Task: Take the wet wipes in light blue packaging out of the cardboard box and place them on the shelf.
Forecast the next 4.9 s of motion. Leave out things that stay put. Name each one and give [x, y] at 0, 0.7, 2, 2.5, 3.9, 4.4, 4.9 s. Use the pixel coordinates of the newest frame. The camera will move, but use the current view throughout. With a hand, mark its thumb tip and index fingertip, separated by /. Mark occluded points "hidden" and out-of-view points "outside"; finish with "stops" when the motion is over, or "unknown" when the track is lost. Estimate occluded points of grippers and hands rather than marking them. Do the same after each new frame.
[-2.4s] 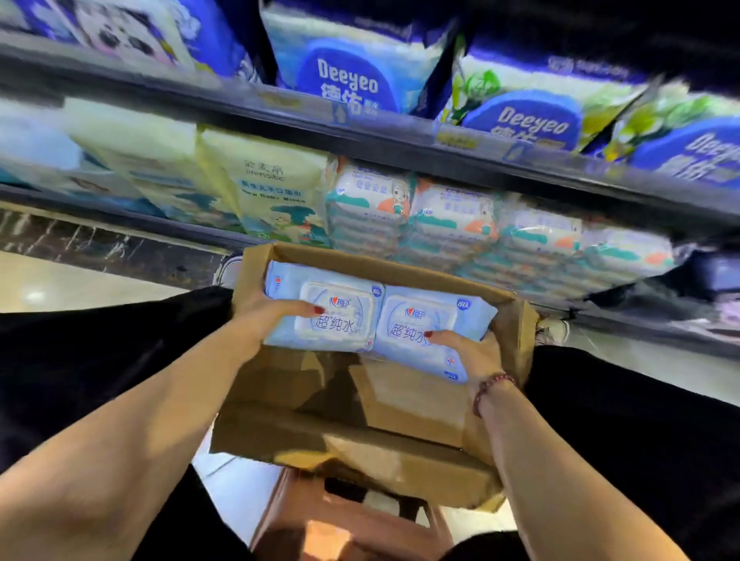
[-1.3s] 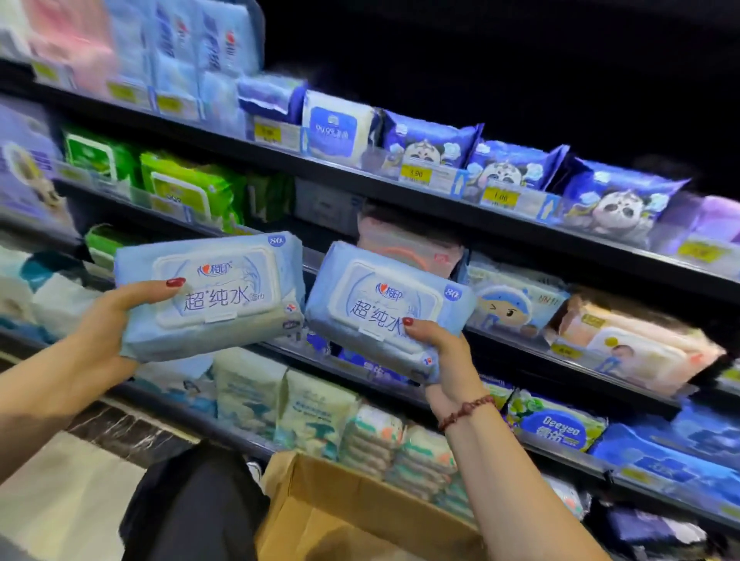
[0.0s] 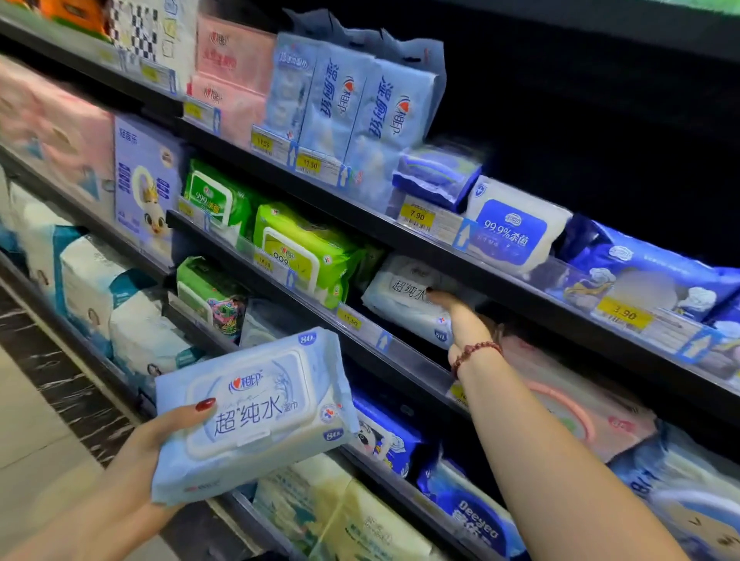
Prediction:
light blue wet wipes pack: [252, 414] [281, 378] [407, 324] [396, 317] [379, 302] stops
pink wet wipes pack: [572, 399] [572, 399] [572, 399] [572, 399] [548, 388] [530, 366] [524, 361]
left hand: [204, 444]/[255, 390] [246, 385]/[283, 362] [396, 319]/[407, 270] [394, 315]/[410, 267] [511, 386]/[515, 347] unknown
right hand: [420, 292]/[426, 305] [415, 311]/[432, 311] [432, 331]/[474, 294] [432, 331]/[440, 292] [550, 412]/[568, 371] [556, 398]/[561, 393] [556, 390]/[553, 348]

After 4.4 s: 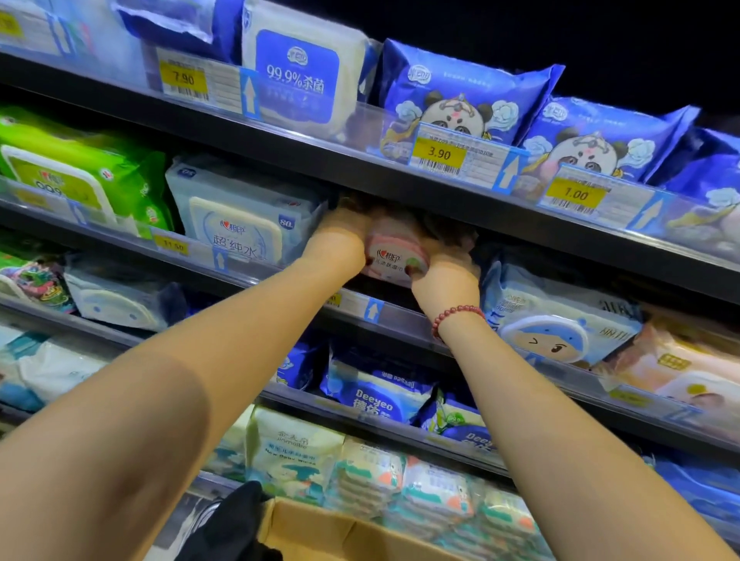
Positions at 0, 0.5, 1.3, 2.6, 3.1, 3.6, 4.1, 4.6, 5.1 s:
pink wet wipes pack: [395, 246] [394, 243] [420, 250] stops
peach baby wipes pack: [682, 372] [682, 372] [682, 372] [689, 370] [675, 364] [673, 362] [720, 374] outside outside
right hand: [421, 270]/[428, 265] [422, 263]/[416, 222] [477, 310]/[482, 282] outside [718, 383]/outside [703, 371]/outside [737, 385]/outside outside outside

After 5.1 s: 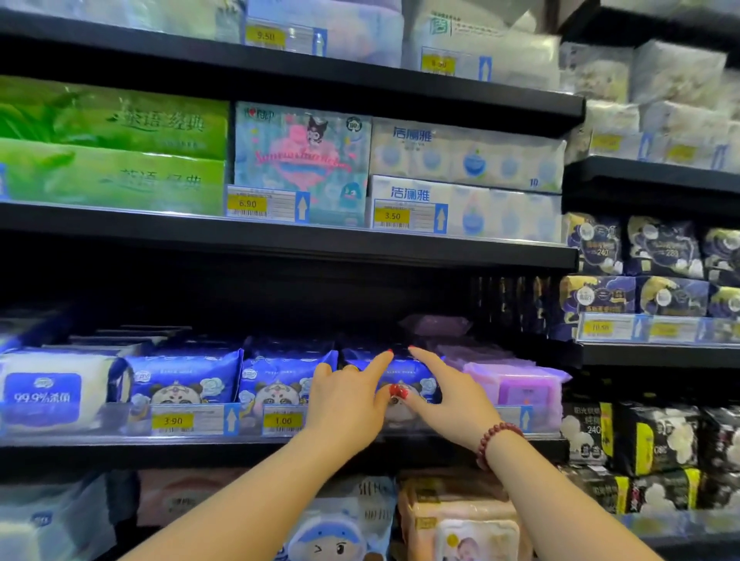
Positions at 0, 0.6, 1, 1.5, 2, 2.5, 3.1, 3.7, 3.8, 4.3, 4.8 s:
left hand: [393, 374]/[389, 335] [393, 380]/[392, 339] [297, 383]/[298, 350] [268, 369]/[263, 343] [295, 370]/[291, 356] [255, 393]/[260, 362] [160, 388]/[159, 343] [179, 384]/[171, 338] [179, 385]/[175, 342] [177, 388]/[178, 352] [91, 525]/[104, 433]
right hand: [397, 386]/[407, 341] [404, 386]/[408, 355] [371, 381]/[383, 335] [308, 383]/[313, 343] [334, 375]/[336, 345] [328, 380]/[331, 355] [185, 384]/[201, 339] [189, 384]/[200, 337] [187, 388]/[202, 338] [191, 388]/[203, 340] [193, 542]/[222, 441]

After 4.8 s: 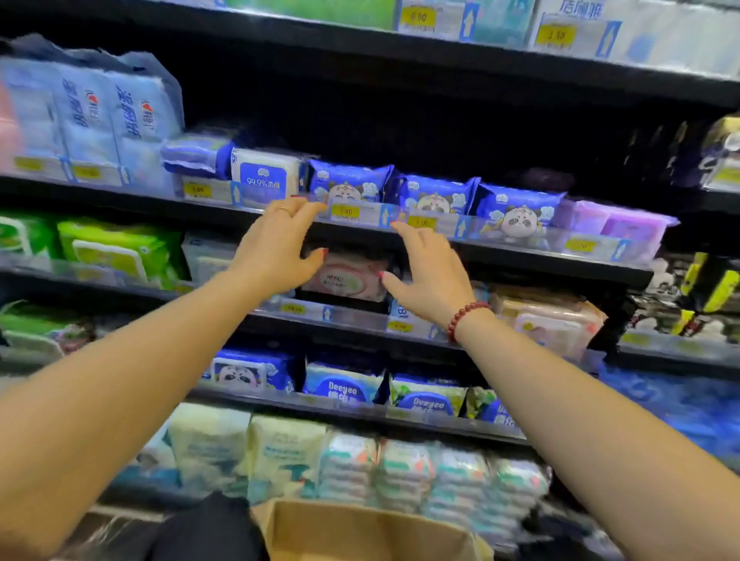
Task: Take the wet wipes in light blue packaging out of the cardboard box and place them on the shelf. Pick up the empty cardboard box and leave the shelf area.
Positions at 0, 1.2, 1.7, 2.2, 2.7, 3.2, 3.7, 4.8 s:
open cardboard box: [370, 537] outside outside outside outside outside outside hidden
left hand: [323, 251]/[320, 202] outside outside/[282, 548] outside/[419, 465] [722, 546]/outside outside outside outside

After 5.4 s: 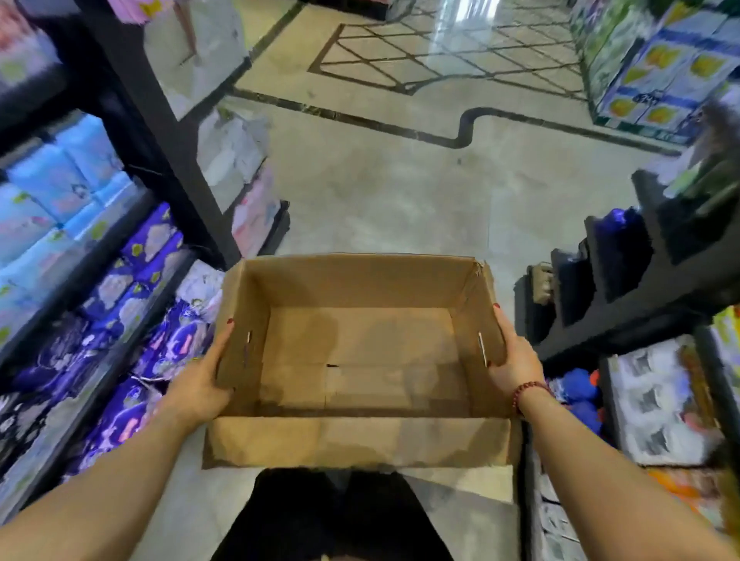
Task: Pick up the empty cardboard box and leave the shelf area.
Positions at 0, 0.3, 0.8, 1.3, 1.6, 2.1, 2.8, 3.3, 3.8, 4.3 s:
open cardboard box: [363, 361] [388, 251] [395, 131] [378, 53] [343, 30] [290, 3] [244, 13] [221, 42] [241, 130] [245, 148]
left hand: [230, 390]/[231, 320] [282, 268]/[283, 218] [320, 147]/[312, 111] [320, 77]/[312, 43] [296, 57]/[280, 27] [269, 36]/[242, 15] [288, 42]/[266, 41] [274, 57]/[258, 56] [285, 135]/[276, 140] [288, 154]/[281, 158]
right hand: [490, 356]/[496, 302] [491, 254]/[492, 209] [475, 131]/[473, 97] [432, 45]/[425, 16] [391, 18]/outside outside outside [178, 28]/[158, 27] [204, 121]/[189, 125] [211, 136]/[196, 139]

